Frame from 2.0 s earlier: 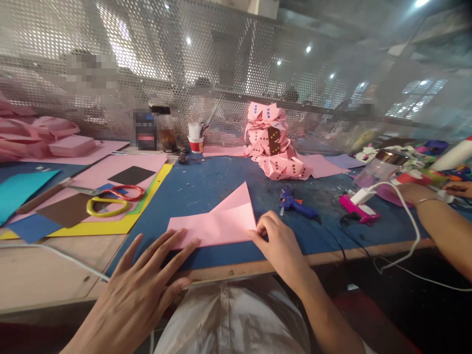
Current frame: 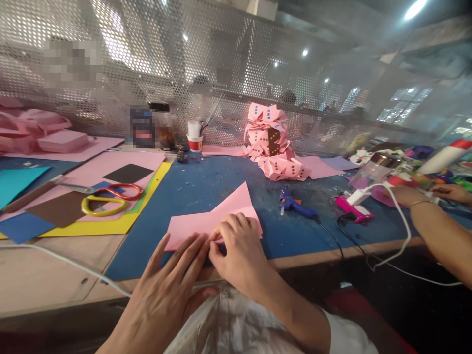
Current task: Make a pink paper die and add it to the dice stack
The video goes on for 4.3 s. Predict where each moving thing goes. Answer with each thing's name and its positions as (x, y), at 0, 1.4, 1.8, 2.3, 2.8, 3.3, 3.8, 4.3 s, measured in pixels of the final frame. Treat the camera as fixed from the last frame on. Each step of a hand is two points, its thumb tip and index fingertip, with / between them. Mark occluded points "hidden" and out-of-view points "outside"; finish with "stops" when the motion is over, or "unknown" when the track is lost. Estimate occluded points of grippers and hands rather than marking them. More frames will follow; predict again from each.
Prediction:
left hand: (217, 286)/(213, 245) (215, 288)/(213, 242) (215, 286)/(215, 242) (211, 250)/(211, 242) (209, 241)/(210, 239) (200, 243)/(210, 238) (192, 244)/(203, 229) (184, 244)/(197, 224)
right hand: (216, 242)/(216, 240) (254, 239)/(244, 236) (266, 237)/(253, 235) (267, 238)/(252, 240) stops

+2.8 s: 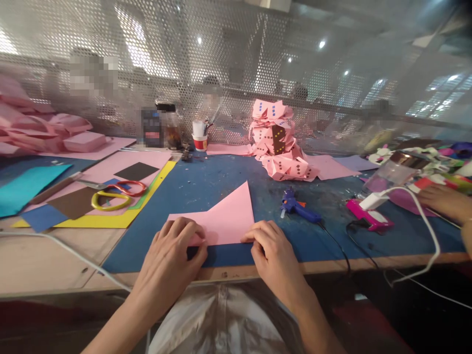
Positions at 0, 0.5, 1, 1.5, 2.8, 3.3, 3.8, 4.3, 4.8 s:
left hand: (202, 241)/(204, 240) (193, 243)/(203, 239) (184, 244)/(197, 229) (177, 243)/(191, 223) (155, 251)/(180, 226) (202, 239)/(205, 240) (202, 240)/(205, 238) (205, 239)/(205, 239) (210, 239)/(204, 240)
right hand: (259, 242)/(244, 245) (260, 242)/(244, 245) (260, 242)/(243, 244) (260, 243)/(245, 245) (260, 244)/(245, 246) (229, 239)/(223, 237) (218, 241)/(211, 237) (231, 240)/(223, 235) (240, 240)/(229, 233)

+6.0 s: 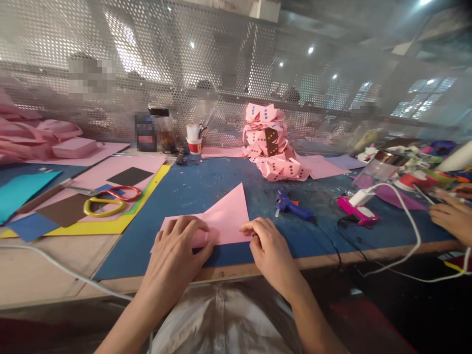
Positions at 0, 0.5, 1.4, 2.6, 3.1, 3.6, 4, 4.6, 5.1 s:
pink paper sheet: (215, 223) (215, 223) (214, 225) (212, 226) (210, 227) (201, 227) (198, 228) (196, 242) (198, 259)
left hand: (212, 236)/(207, 233) (202, 241)/(208, 232) (183, 244)/(197, 231) (150, 250)/(175, 227) (148, 248)/(164, 222) (174, 246)/(174, 222) (167, 244)/(171, 222) (161, 211)/(172, 201) (205, 215)/(213, 204)
right hand: (259, 239)/(242, 233) (258, 239)/(242, 233) (258, 239)/(242, 235) (258, 240)/(242, 235) (257, 239)/(242, 235) (215, 228)/(208, 215) (206, 230)/(205, 214) (212, 224)/(206, 226) (230, 256)/(216, 256)

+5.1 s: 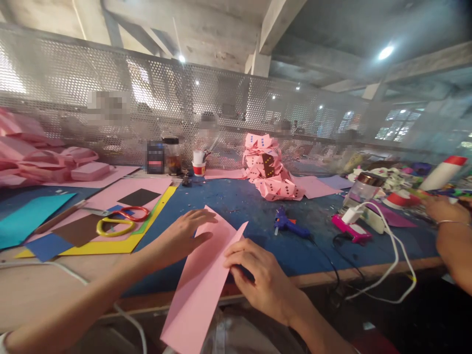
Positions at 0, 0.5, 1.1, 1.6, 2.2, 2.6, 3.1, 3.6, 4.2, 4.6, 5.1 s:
pink paper sheet: (206, 275) (205, 267) (202, 265) (203, 260) (205, 257) (204, 257) (211, 251) (216, 250) (225, 246) (224, 248) (223, 249)
blue glue gun: (290, 225) (289, 225) (299, 223) stops
left hand: (211, 233)/(218, 223) (205, 243)/(217, 229) (212, 226)/(217, 215) (206, 225)/(208, 214) (203, 223)/(200, 214) (202, 223)/(200, 212) (204, 223)/(198, 214) (202, 220)/(198, 209) (214, 229)/(220, 216) (227, 229)/(235, 225) (225, 229)/(235, 225)
right hand: (237, 270)/(225, 269) (291, 234)/(290, 222) (305, 229)/(303, 223) (232, 236)/(228, 220) (226, 218)/(220, 211) (227, 216)/(221, 212) (236, 195)/(242, 217) (243, 217)/(240, 214) (243, 211)/(240, 210) (243, 214)/(240, 213) (244, 216)/(239, 214)

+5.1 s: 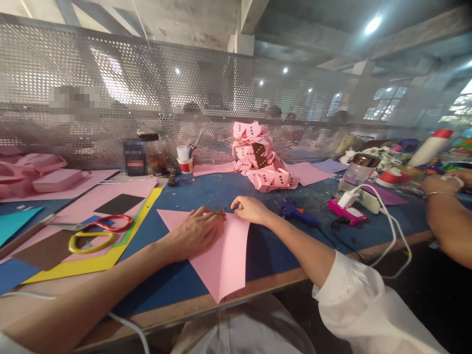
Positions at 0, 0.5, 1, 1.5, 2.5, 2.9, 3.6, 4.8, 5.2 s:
pink paper sheet: (218, 250) (218, 249) (219, 244) (219, 244) (218, 236) (220, 236) (220, 237) (223, 232) (223, 233)
right hand: (238, 212)/(232, 210) (235, 210)/(234, 207) (236, 206)/(237, 201) (238, 210)/(236, 204) (238, 209)/(232, 211) (233, 210)/(230, 210) (235, 214)/(229, 216) (232, 211)/(229, 212) (236, 215)/(231, 216)

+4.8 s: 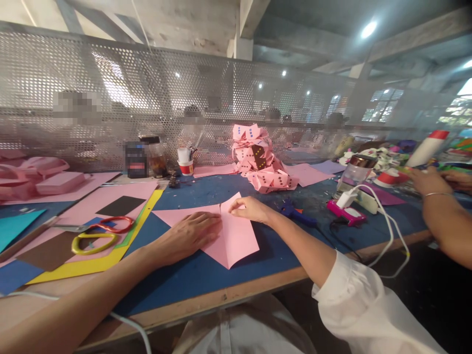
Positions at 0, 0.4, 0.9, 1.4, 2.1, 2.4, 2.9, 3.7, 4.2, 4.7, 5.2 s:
pink paper sheet: (223, 233) (223, 233) (224, 233) (224, 233) (225, 230) (226, 230) (227, 229) (225, 218) (224, 216) (223, 215) (219, 212)
left hand: (216, 236)/(226, 223) (215, 236)/(226, 225) (215, 236)/(225, 225) (215, 236)/(225, 224) (217, 238)/(226, 225) (217, 237)/(226, 225) (218, 238)/(228, 225) (209, 228)/(218, 218) (195, 216)/(196, 215) (190, 207)/(190, 202) (179, 204)/(178, 203)
right hand: (232, 212)/(230, 213) (236, 215)/(231, 217) (236, 215)/(231, 217) (236, 214)/(232, 215) (234, 217)/(230, 217) (236, 217)/(230, 218) (234, 215)/(231, 215) (236, 203)/(232, 205) (238, 201)/(234, 203) (238, 201)/(235, 202) (239, 198)/(235, 198)

